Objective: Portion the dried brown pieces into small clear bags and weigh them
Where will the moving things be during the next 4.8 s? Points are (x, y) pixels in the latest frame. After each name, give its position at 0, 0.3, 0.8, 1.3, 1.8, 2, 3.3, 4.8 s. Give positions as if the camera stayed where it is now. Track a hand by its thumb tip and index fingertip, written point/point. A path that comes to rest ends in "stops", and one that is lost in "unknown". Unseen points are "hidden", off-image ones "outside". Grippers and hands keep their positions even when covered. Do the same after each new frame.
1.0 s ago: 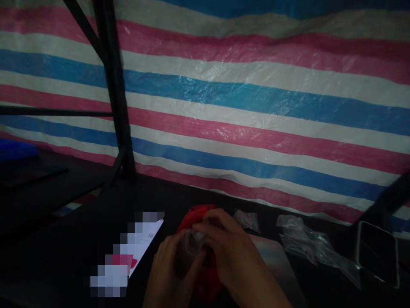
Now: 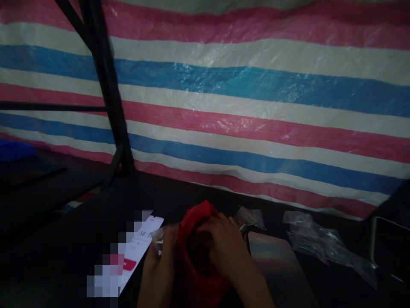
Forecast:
small clear zip bag: (163, 240) (164, 241) (179, 239) (184, 240) (178, 236) (174, 230) (166, 233) (156, 252)
small clear scoop cup: (206, 227) (206, 226) (205, 225) (195, 228) (210, 226) (211, 225) hidden (209, 241)
left hand: (170, 226)/(177, 229) (173, 225)/(179, 228) (190, 232)/(181, 224) (191, 239)/(187, 227) (191, 226)/(187, 227) (187, 219)/(185, 222) (179, 218)/(180, 223) (169, 245)/(168, 239)
right hand: (214, 244)/(197, 232) (209, 251)/(193, 235) (209, 235)/(198, 218) (210, 230)/(185, 220) (222, 234)/(208, 222) (221, 234)/(207, 222) (206, 258)/(193, 247) (224, 248)/(204, 237)

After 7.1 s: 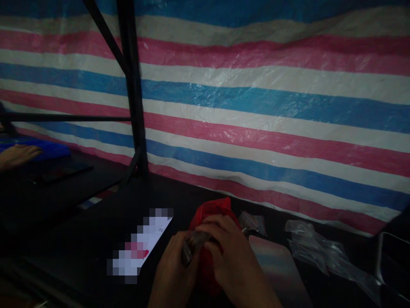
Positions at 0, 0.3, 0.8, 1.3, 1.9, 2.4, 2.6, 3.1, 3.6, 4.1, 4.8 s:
small clear zip bag: (188, 251) (187, 249) (187, 248) (186, 246) (191, 247) (188, 248) (185, 246) (193, 238) (181, 232) (153, 242) (135, 245)
small clear scoop cup: (201, 237) (201, 230) (210, 233) (207, 233) (203, 233) (208, 226) (215, 229) (214, 237) hidden hidden hidden
left hand: (195, 244)/(198, 241) (196, 243)/(196, 240) (200, 252)/(194, 237) (203, 243)/(195, 236) (204, 239)/(202, 231) (198, 239)/(198, 234) (195, 237)/(193, 234) (205, 236)/(203, 231) (195, 230)/(189, 226) (168, 236)/(165, 233) (151, 239)/(150, 234)
right hand: (209, 243)/(191, 235) (213, 236)/(195, 227) (219, 242)/(206, 229) (215, 239)/(208, 228) (212, 239)/(198, 230) (214, 232)/(204, 220) (218, 232)/(212, 219) (221, 237)/(212, 236) (211, 245)/(202, 240) (183, 268)/(177, 267) (186, 258)/(182, 260)

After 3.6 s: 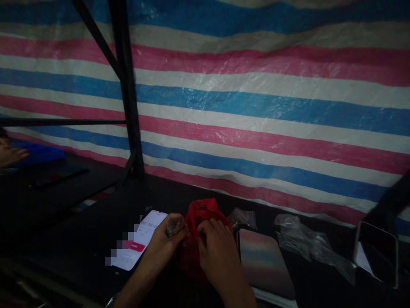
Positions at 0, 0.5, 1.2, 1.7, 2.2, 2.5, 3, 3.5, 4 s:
small clear zip bag: (174, 228) (152, 236) (138, 239) (142, 239) (143, 238) (153, 245) (157, 257) (194, 229) (204, 227)
left hand: (187, 225)/(182, 222) (162, 231)/(159, 228) (145, 233)/(144, 230) (149, 233)/(147, 232) (152, 233)/(150, 230) (159, 240)/(159, 235) (159, 247)/(160, 240) (196, 232)/(196, 212) (191, 227)/(208, 215)
right hand: (203, 238)/(195, 234) (177, 260)/(171, 260) (179, 252)/(176, 254) (181, 253)/(174, 256) (208, 229)/(200, 225) (183, 260)/(173, 256) (176, 255)/(168, 254) (208, 232)/(200, 223) (245, 224)/(239, 218)

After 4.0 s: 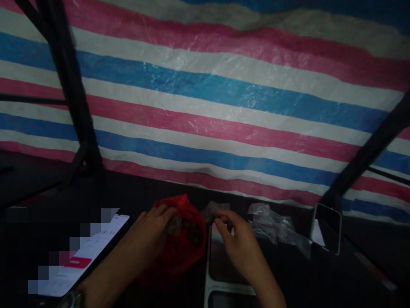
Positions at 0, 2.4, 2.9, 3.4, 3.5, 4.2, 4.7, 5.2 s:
small clear zip bag: (174, 226) (230, 252) (230, 252) (227, 250) (221, 247) (175, 240) (182, 230) (191, 235)
left hand: (156, 228)/(178, 213) (199, 273)/(213, 263) (172, 244)/(180, 235) (184, 270)/(197, 264) (183, 271)/(198, 265) (191, 280)/(196, 270) (182, 279)/(191, 270) (184, 281)/(193, 272)
right hand: (216, 219)/(211, 213) (260, 220)/(254, 222) (248, 227)/(245, 229) (239, 227)/(238, 232) (229, 223)/(230, 229) (183, 224)/(179, 211) (191, 233)/(180, 224) (197, 238)/(187, 223)

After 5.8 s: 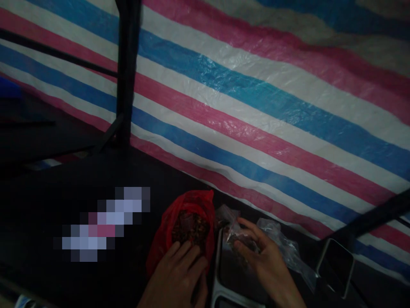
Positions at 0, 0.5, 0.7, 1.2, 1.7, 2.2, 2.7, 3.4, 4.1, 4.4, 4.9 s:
small clear zip bag: (240, 239) (244, 253) (246, 256) (234, 236) (228, 237) (244, 249) (246, 247) (225, 233) (217, 238) (215, 237) (219, 249)
left hand: (194, 270)/(207, 267) (204, 265)/(214, 264) (205, 260)/(216, 260) (198, 261)/(210, 262) (194, 275)/(209, 276) unknown
right hand: (233, 239)/(233, 219) (252, 254)/(249, 231) (255, 236)/(251, 226) (233, 230)/(226, 228) (216, 229)/(210, 221) (248, 255)/(246, 235) (241, 249)/(239, 227) (240, 231)/(234, 233) (226, 227)/(220, 231) (219, 231)/(216, 238) (222, 238)/(223, 249)

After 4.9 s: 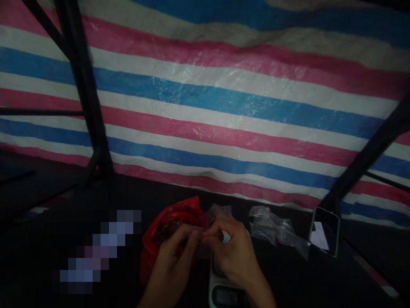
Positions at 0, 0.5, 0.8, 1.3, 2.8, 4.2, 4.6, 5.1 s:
small clear zip bag: (202, 245) (206, 265) (201, 265) (214, 246) (218, 208) stops
left hand: (200, 231)/(204, 237) (209, 247)/(215, 253) (203, 242)/(210, 257) (219, 229)/(219, 242) unknown
right hand: (203, 235)/(203, 244) (212, 248)/(205, 252) (211, 246)/(204, 249) (223, 234)/(215, 235) (225, 201)/(220, 198) unknown

